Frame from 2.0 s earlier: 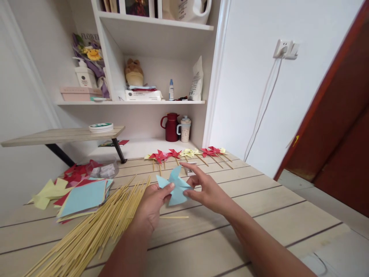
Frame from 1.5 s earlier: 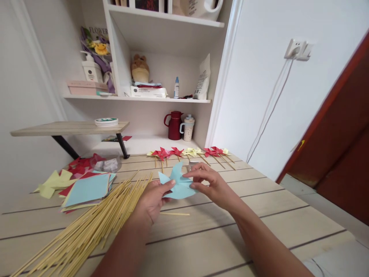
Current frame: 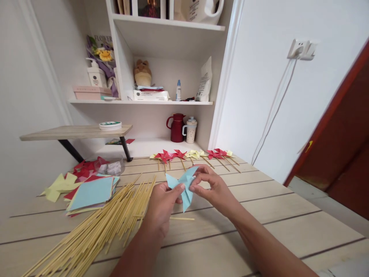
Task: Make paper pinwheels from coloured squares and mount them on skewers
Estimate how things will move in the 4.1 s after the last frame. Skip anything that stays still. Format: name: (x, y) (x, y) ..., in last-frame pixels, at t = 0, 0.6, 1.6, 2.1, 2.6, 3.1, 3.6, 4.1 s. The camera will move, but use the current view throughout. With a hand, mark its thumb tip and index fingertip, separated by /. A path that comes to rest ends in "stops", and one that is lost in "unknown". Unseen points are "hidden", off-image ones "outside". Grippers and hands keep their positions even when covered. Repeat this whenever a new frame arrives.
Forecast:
left hand: (187, 184)/(185, 190) (188, 183)/(187, 188) (189, 183)/(187, 186) (185, 183)/(184, 191) (186, 181)/(183, 188) (188, 182)/(185, 186) (187, 187)/(179, 173) (177, 199)/(173, 188)
right hand: (190, 187)/(193, 189) (190, 184)/(195, 187) (192, 182)/(199, 187) (200, 172)/(198, 161) (190, 185)/(192, 183) (190, 183)/(189, 183) (191, 179)/(190, 179) (188, 191)/(184, 189)

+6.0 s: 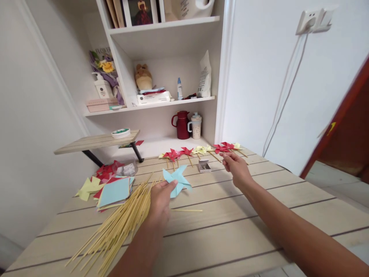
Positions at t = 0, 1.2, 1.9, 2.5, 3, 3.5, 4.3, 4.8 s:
light blue paper pinwheel: (176, 180) (179, 172) (178, 173) (176, 172) (178, 173) (178, 173) (188, 175) (188, 176)
left hand: (180, 181)/(177, 182) (180, 172)/(180, 173) (179, 173)/(178, 174) (178, 172)/(177, 173) (179, 173)/(179, 174) (181, 173)/(180, 174) (190, 176)/(190, 176) (190, 177)/(190, 177)
right hand: (222, 153)/(219, 156) (205, 167)/(203, 170) (206, 165)/(205, 168) (196, 182)/(197, 185) (194, 188)/(195, 189) (194, 168)/(192, 169) (188, 175)/(191, 176) (188, 174)/(192, 177)

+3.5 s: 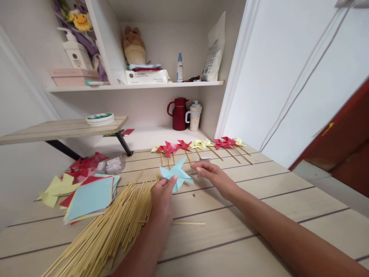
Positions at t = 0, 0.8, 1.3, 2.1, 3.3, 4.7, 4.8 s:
light blue paper pinwheel: (176, 175) (189, 178) (189, 179) (191, 177) (188, 177) stops
left hand: (179, 176)/(178, 175) (191, 181)/(191, 179) (191, 182)/(189, 180) (192, 183)/(188, 178) (188, 181)/(188, 177) stops
right hand: (196, 169)/(192, 169) (190, 180)/(192, 180) (189, 178)/(193, 181) (191, 177)/(194, 180) (192, 174)/(193, 181) (192, 179)/(197, 183) (192, 179)/(197, 183)

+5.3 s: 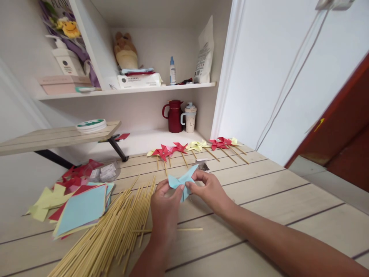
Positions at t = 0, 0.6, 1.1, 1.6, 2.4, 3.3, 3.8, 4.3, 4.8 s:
light blue paper pinwheel: (183, 182) (180, 181) (170, 177) (167, 177) (166, 177) (164, 177) (174, 179) (179, 181) (182, 182)
small metal thumbtack: (189, 200) (189, 200) (189, 200) (188, 202) (188, 202) (188, 195) (187, 189) (186, 187) hidden
left hand: (183, 186)/(181, 181) (180, 185)/(179, 181) (171, 180)/(171, 179) (169, 180)/(169, 181) (168, 180)/(169, 183) (167, 180)/(168, 182) (176, 182)/(175, 179) (181, 184)/(181, 180) (182, 185)/(183, 185)
right hand: (187, 183)/(192, 186) (185, 183)/(188, 186) (193, 192)/(194, 191) (193, 204)/(191, 202) (193, 204)/(192, 200) (190, 194)/(191, 195) (186, 188)/(188, 188) (187, 188)/(189, 189) (186, 187)/(188, 191)

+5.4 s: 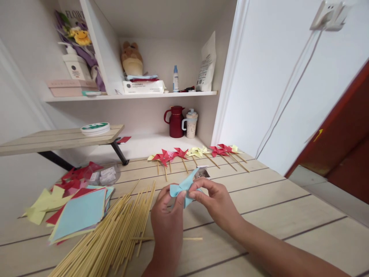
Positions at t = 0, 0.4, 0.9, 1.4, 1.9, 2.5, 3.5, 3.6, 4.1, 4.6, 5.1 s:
light blue paper pinwheel: (184, 187) (184, 187) (186, 186) (189, 187) (190, 189) (191, 190) (189, 193) (190, 193) (186, 193) (184, 195) (183, 191)
right hand: (190, 192)/(191, 195) (191, 192)/(192, 195) (189, 191)/(191, 194) (190, 192)/(198, 171) (189, 194)/(189, 181) (190, 194)/(194, 193) (190, 193)/(192, 192) (190, 193)/(191, 192) stops

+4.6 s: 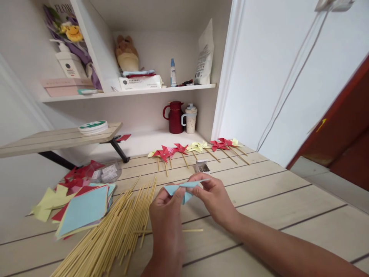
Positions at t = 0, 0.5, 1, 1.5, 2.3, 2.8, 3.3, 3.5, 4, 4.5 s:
light blue paper pinwheel: (183, 189) (182, 186) (175, 185) (180, 185) (188, 187) (186, 190) (175, 183) (172, 181) (179, 184) (181, 185)
left hand: (183, 187)/(181, 184) (182, 183)/(179, 180) (174, 182)/(172, 182) (179, 182)/(179, 184) (180, 178)/(179, 176) (186, 186)/(185, 188) (175, 181)/(175, 183) (171, 179)/(171, 180) (179, 183)/(179, 191) (182, 186)/(182, 193)
right hand: (188, 186)/(190, 187) (187, 184)/(188, 186) (193, 177)/(192, 168) (191, 183)/(188, 168) (190, 185)/(189, 186) (188, 189)/(190, 190) (196, 174)/(194, 170) (190, 186)/(188, 182) (184, 191)/(187, 195) (185, 189)/(190, 193)

